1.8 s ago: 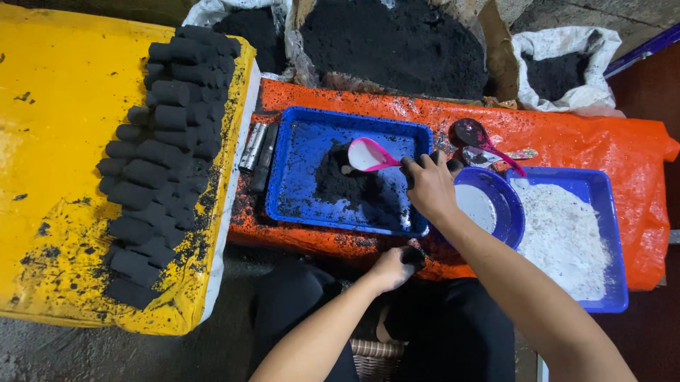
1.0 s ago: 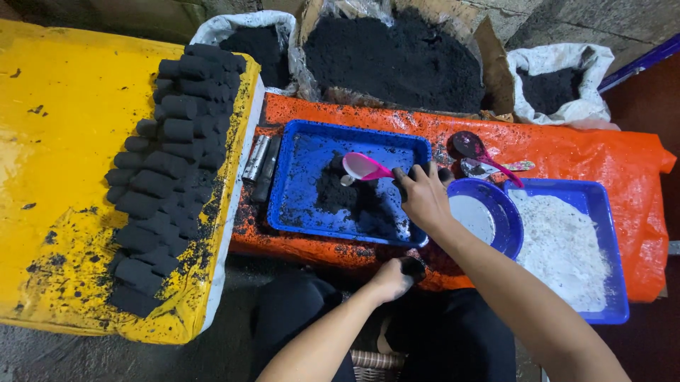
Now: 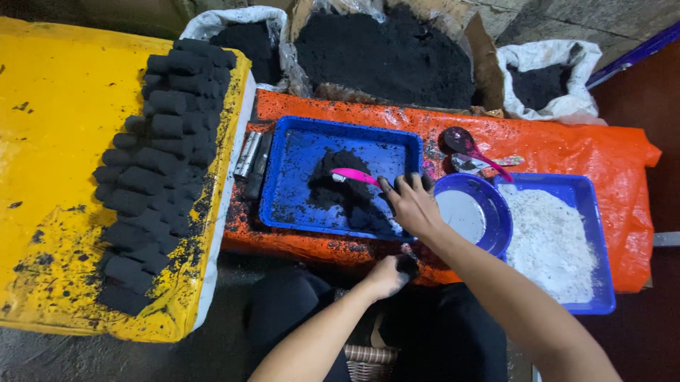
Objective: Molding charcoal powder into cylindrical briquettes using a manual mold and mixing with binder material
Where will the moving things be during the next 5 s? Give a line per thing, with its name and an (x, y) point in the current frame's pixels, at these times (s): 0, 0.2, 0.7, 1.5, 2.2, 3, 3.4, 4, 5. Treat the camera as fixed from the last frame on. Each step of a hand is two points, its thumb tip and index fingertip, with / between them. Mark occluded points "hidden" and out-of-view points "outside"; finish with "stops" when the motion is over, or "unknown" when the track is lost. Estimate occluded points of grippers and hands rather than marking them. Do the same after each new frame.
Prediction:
bright pink plastic ladle: (358, 176) (355, 177) (370, 169) (468, 209) (464, 213) (377, 172) (361, 170) (355, 177) (360, 169)
left hand: (407, 274)/(410, 269) (410, 279)/(408, 272) (407, 274)/(405, 273) (416, 276)/(417, 268) (415, 277)/(415, 269) (409, 262)/(411, 261) stops
right hand: (397, 214)/(386, 183) (396, 216)/(384, 190) (404, 212)/(400, 182) (489, 241)/(492, 221) (487, 239)/(484, 230) (401, 189)/(400, 182) (384, 191)/(385, 180) (384, 203)/(380, 185) (392, 201)/(386, 181)

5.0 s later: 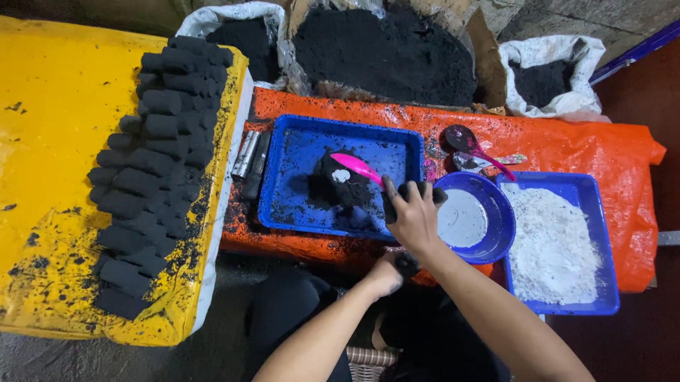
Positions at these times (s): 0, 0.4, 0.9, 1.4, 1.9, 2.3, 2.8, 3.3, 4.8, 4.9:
bright pink plastic ladle: (360, 168) (357, 170) (364, 168) (462, 195) (474, 220) stops
left hand: (411, 264)/(411, 259) (410, 256)/(413, 260) (408, 265)/(410, 262) (408, 239)/(410, 229) (327, 216)/(311, 172) (329, 199)/(323, 158) (324, 189)/(332, 158) (341, 191)/(325, 151) (325, 176)/(332, 162) (325, 176)/(332, 159)
right hand: (392, 201)/(387, 180) (395, 206)/(386, 186) (398, 202)/(394, 181) (488, 219)/(485, 218) (439, 209)/(439, 194) (344, 174)/(351, 154) (355, 184)/(352, 159) (348, 172)/(353, 158) (356, 184)/(340, 163) (357, 182)/(344, 163)

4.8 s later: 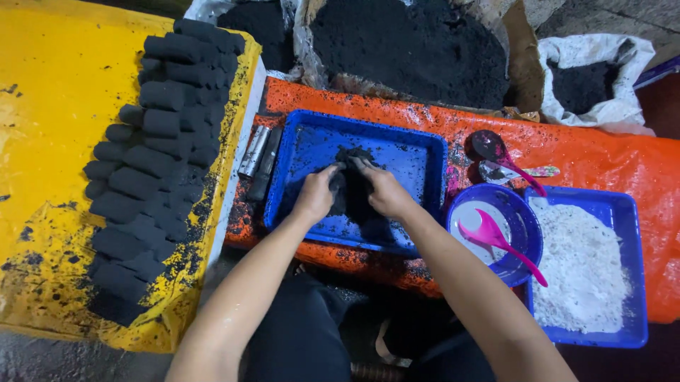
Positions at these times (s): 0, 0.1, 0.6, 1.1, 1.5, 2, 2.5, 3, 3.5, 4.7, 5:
left hand: (338, 182)/(346, 167) (338, 183)/(346, 165) (330, 205)/(338, 160) (341, 184)/(347, 165) (340, 184)/(342, 155) (359, 204)/(346, 160) (339, 187)/(351, 176) (332, 197)/(348, 177) (338, 179)/(350, 172) (338, 172)/(349, 171) (337, 185)/(352, 167)
right hand: (370, 193)/(355, 168) (372, 191)/(359, 169) (347, 200)/(344, 169) (375, 191)/(355, 165) (380, 187)/(360, 157) (371, 178)/(382, 171) (376, 199)/(365, 171) (384, 214)/(366, 181) (370, 196)/(364, 172) (380, 196)/(373, 182) (376, 192)/(364, 173)

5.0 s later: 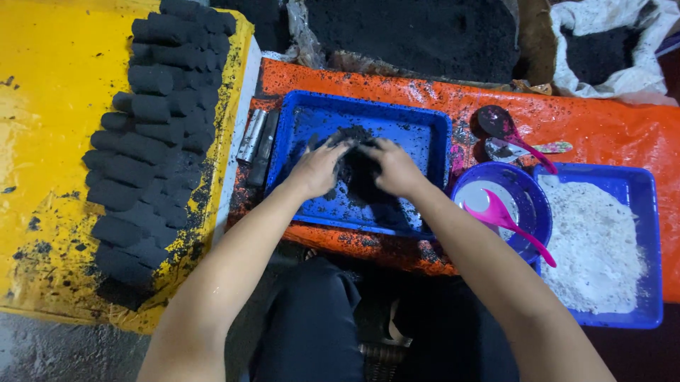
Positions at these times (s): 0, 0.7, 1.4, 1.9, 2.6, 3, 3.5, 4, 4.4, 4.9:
left hand: (335, 166)/(350, 148) (348, 196)/(336, 143) (331, 166)/(345, 156) (333, 154)/(346, 149) (344, 162)/(356, 160) (336, 158)/(347, 158) (335, 201)/(331, 146) (346, 175)/(354, 147) (340, 170)/(352, 157) (336, 146)/(348, 138)
right hand: (376, 173)/(364, 154) (358, 172)/(381, 147) (369, 177)/(359, 147) (377, 172)/(365, 142) (382, 175)/(396, 156) (385, 188)/(371, 154) (385, 172)/(375, 150) (362, 168)/(362, 148) (379, 182)/(363, 154) (382, 161)/(373, 142)

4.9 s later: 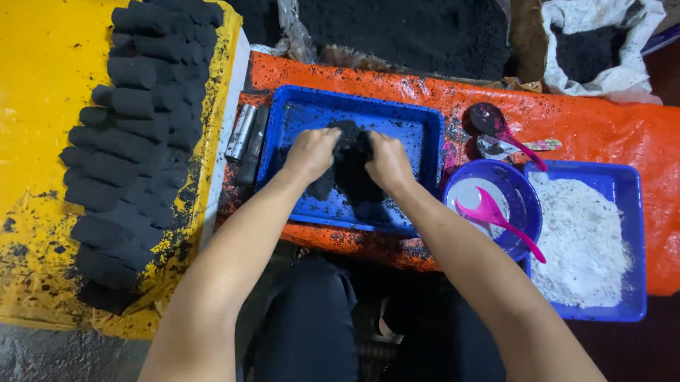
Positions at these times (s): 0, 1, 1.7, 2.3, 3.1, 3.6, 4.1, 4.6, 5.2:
left hand: (328, 143)/(340, 135) (333, 151)/(342, 148) (332, 200)/(328, 145) (330, 160)/(346, 151) (338, 146)/(340, 140) (328, 153)/(334, 138) (333, 151)/(338, 143) (330, 144)/(345, 130) (343, 189)/(328, 129)
right hand: (375, 159)/(365, 139) (368, 173)/(359, 149) (362, 188)/(388, 147) (363, 171)/(356, 141) (367, 161)/(365, 150) (366, 169)/(363, 149) (363, 162)/(366, 155) (366, 167)/(351, 140) (359, 153)/(374, 132)

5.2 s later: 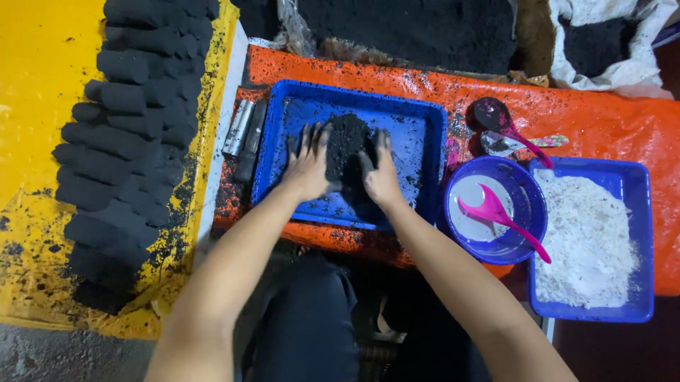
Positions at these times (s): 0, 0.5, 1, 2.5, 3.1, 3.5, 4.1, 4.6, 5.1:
left hand: (343, 187)/(328, 125) (338, 166)/(343, 140) (334, 154)/(339, 140) (330, 133)/(335, 135) (334, 141)/(339, 138) (325, 147)/(336, 130) (335, 188)/(324, 131) (325, 171)/(333, 148) (322, 137)/(328, 130)
right hand: (359, 150)/(375, 129) (347, 168)/(350, 141) (362, 174)/(354, 140) (354, 159)/(354, 157) (362, 160)/(357, 145) (358, 167)/(353, 134) (332, 144)/(331, 128) (363, 181)/(343, 147) (373, 150)/(367, 133)

